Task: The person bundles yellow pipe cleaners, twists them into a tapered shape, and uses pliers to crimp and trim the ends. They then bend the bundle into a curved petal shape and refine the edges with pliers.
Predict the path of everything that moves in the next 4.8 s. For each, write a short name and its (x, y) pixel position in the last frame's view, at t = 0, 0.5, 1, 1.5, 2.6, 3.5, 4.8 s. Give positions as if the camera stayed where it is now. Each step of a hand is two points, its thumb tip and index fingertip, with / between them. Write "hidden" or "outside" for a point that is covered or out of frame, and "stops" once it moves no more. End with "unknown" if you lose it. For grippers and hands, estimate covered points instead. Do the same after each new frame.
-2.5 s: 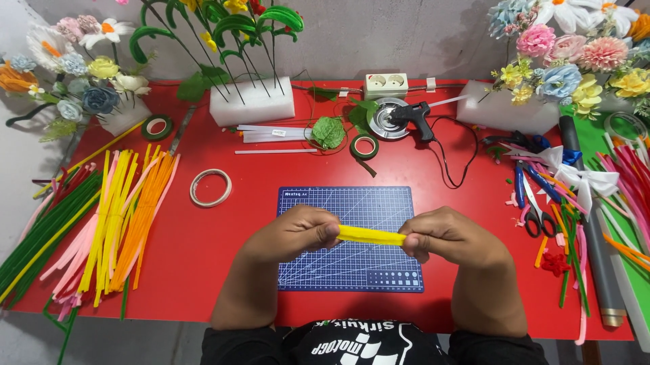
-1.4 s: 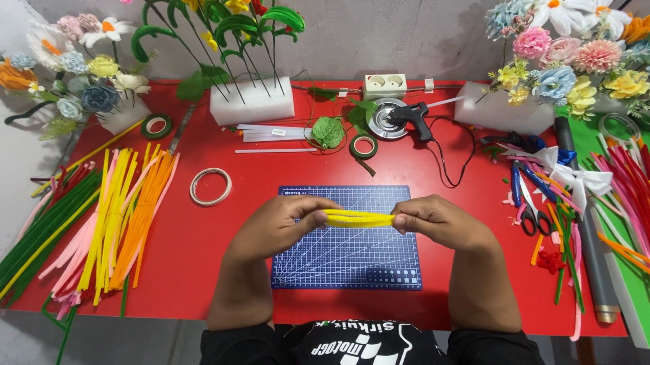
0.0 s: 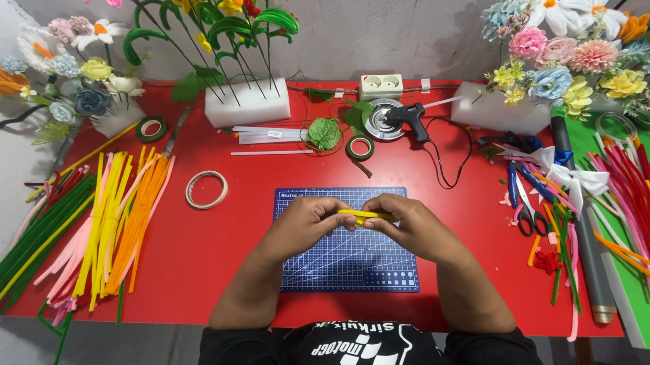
yellow pipe cleaner petal bundle: (361, 215) (360, 217) (357, 210) (355, 208) (360, 227) (354, 239) (356, 239)
left hand: (354, 219)/(357, 219) (355, 223)/(354, 217) (356, 209)/(353, 216) (346, 203)/(343, 193) (352, 228)/(352, 244) (366, 235)/(365, 255) (362, 233)/(370, 234)
right hand: (366, 224)/(363, 216) (368, 218)/(362, 215) (365, 218)/(354, 220) (370, 215)/(360, 224) (373, 235)/(368, 222) (376, 236)/(380, 236) (379, 237)/(381, 233)

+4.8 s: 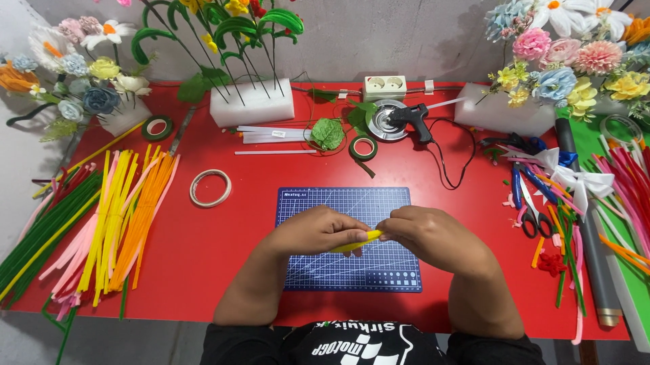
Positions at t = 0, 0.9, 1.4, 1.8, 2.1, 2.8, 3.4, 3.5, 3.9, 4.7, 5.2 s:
yellow pipe cleaner petal bundle: (360, 240) (357, 236) (365, 216) (360, 220) (350, 233) (346, 227) (347, 213) (348, 213) (349, 211) (377, 247) (362, 198)
left hand: (365, 234)/(373, 236) (371, 231)/(377, 237) (364, 221)/(372, 224) (364, 219)/(373, 219) (368, 222)/(376, 226) (363, 217)/(370, 219) (359, 205)/(363, 210) (361, 205)/(365, 209) (360, 203)/(365, 205) (371, 256)/(382, 253) (367, 199)/(370, 196)
right hand: (382, 239)/(384, 234) (380, 233)/(380, 227) (394, 213)/(395, 201) (375, 218)/(371, 204) (370, 216)/(369, 221) (372, 203)/(374, 206) (378, 198)/(384, 185) (378, 192)/(381, 193) (378, 189)/(375, 195) (376, 235)/(374, 235) (373, 195)/(376, 199)

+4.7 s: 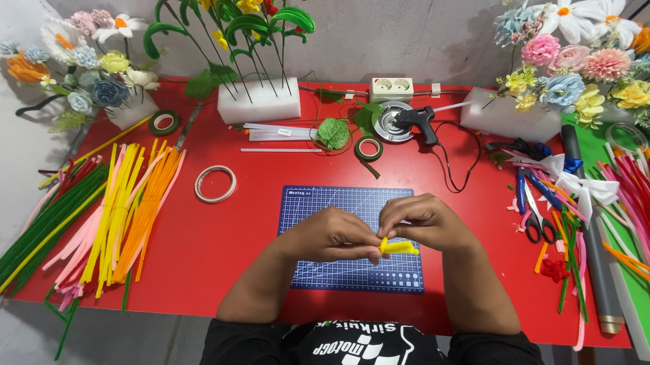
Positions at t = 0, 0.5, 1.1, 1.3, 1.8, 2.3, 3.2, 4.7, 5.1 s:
yellow pipe cleaner petal bundle: (384, 246) (369, 198) (348, 230) (349, 232) (369, 207) (361, 217) (340, 241) (371, 193) (361, 187)
left hand: (378, 256)/(388, 253) (375, 199)/(377, 196) (366, 217)/(376, 221) (370, 221)/(380, 223) (369, 212)/(365, 213) (369, 221)/(369, 229) (370, 227)/(373, 237) (346, 202)/(353, 186) (340, 188)/(349, 148)
right hand: (383, 235)/(381, 235) (380, 195)/(383, 200) (379, 208)/(374, 214) (382, 214)/(376, 218) (375, 206)/(374, 206) (377, 214)/(371, 215) (379, 221)/(374, 226) (406, 187)/(408, 191) (390, 211)/(401, 217)

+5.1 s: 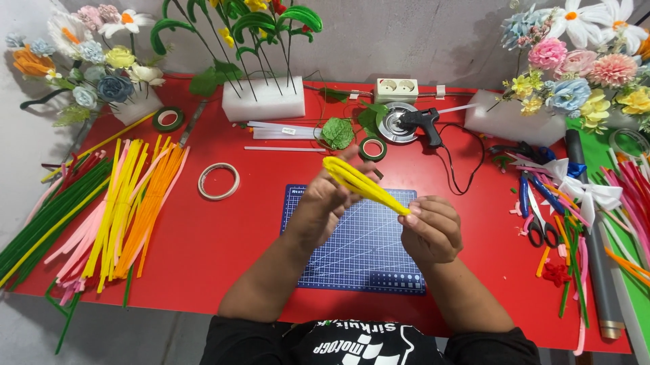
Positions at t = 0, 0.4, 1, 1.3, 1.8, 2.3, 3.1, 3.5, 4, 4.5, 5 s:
yellow pipe cleaner petal bundle: (367, 187) (355, 184) (392, 192) (374, 195) (379, 188) (373, 183) (369, 180) (376, 192) stops
blue-handled pliers: (533, 191) (533, 191) (533, 191) (534, 188) (536, 186) (525, 176) (398, 183) (375, 192) (375, 185) (403, 166) (375, 182)
left hand: (346, 187)/(355, 148) (363, 186)/(377, 170) (382, 214)/(393, 206) (368, 211)/(371, 204) (368, 204)/(370, 189) (363, 200)/(368, 189) (359, 197)/(362, 189) (366, 209)/(369, 203) (361, 205)/(364, 203) stops
right hand: (395, 212)/(406, 218) (397, 268)/(379, 219) (386, 177)/(385, 175) (515, 147)/(521, 150) (538, 190)/(524, 178) (534, 173)/(541, 159) (403, 180)/(393, 168) (369, 204)/(365, 199) (364, 196)/(366, 194) (393, 175)/(393, 169) (371, 192)/(366, 182)

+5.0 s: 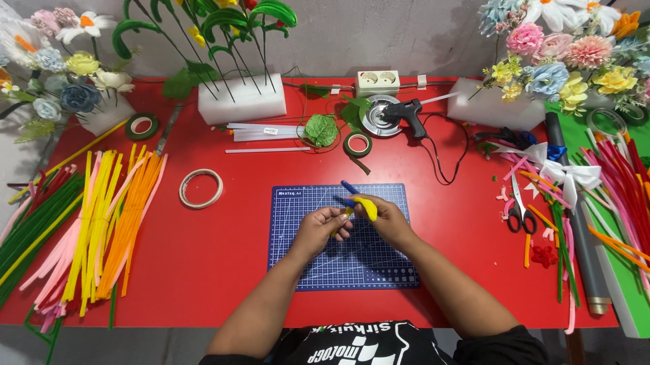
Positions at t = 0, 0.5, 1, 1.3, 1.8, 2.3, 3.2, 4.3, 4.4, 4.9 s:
yellow pipe cleaner petal bundle: (359, 202) (350, 211) (359, 210) (362, 201) (355, 198) (344, 197) (352, 198) stops
blue-handled pliers: (356, 199) (394, 171) (354, 204) (363, 193) (476, 160) (354, 219) (354, 214) (377, 184) (376, 183) (368, 184)
left hand: (344, 217)/(348, 213) (339, 217)/(343, 214) (346, 220)/(350, 213) (344, 215)/(348, 210) (341, 212)/(341, 201) (332, 210)/(333, 194) (340, 210)/(340, 212) stops
right hand: (354, 206)/(348, 195) (389, 178)/(385, 167) (352, 215)/(345, 201) (356, 203)/(353, 194) (476, 159)/(473, 154) (360, 215)/(347, 200) (356, 212)/(344, 210) (370, 188)/(368, 178) (371, 188)/(370, 177) (378, 183)/(375, 172)

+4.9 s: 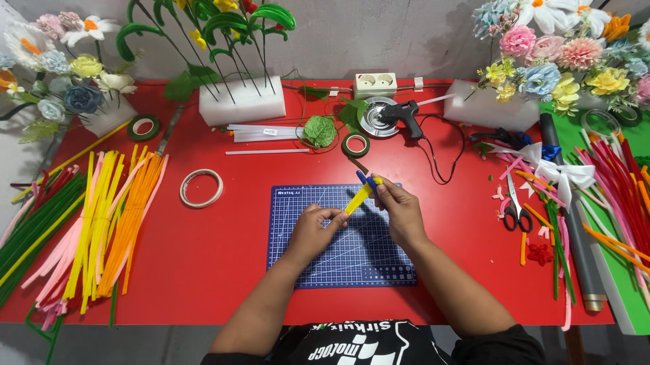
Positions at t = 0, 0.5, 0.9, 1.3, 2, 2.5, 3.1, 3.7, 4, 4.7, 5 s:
blue-handled pliers: (370, 186) (359, 217) (359, 194) (385, 176) (356, 203) (446, 163) (355, 204) (405, 182) (351, 216) (412, 171) (351, 213)
left hand: (344, 215)/(345, 215) (347, 213)/(348, 213) (350, 218)/(350, 220) (346, 221)/(347, 221) (350, 218)/(348, 222) (346, 219)/(348, 221) (354, 222)/(351, 222) (351, 216)/(353, 217) (355, 226)/(352, 226) (352, 216)/(355, 219) (356, 227)/(356, 226)
right hand: (379, 185)/(376, 174) (359, 217)/(351, 213) (364, 198)/(360, 188) (391, 176)/(387, 169) (354, 211)/(352, 200) (455, 165)/(449, 159) (355, 211)/(353, 204) (410, 190)/(407, 173) (357, 219)/(348, 206) (420, 178)/(419, 159) (356, 219)/(346, 198)

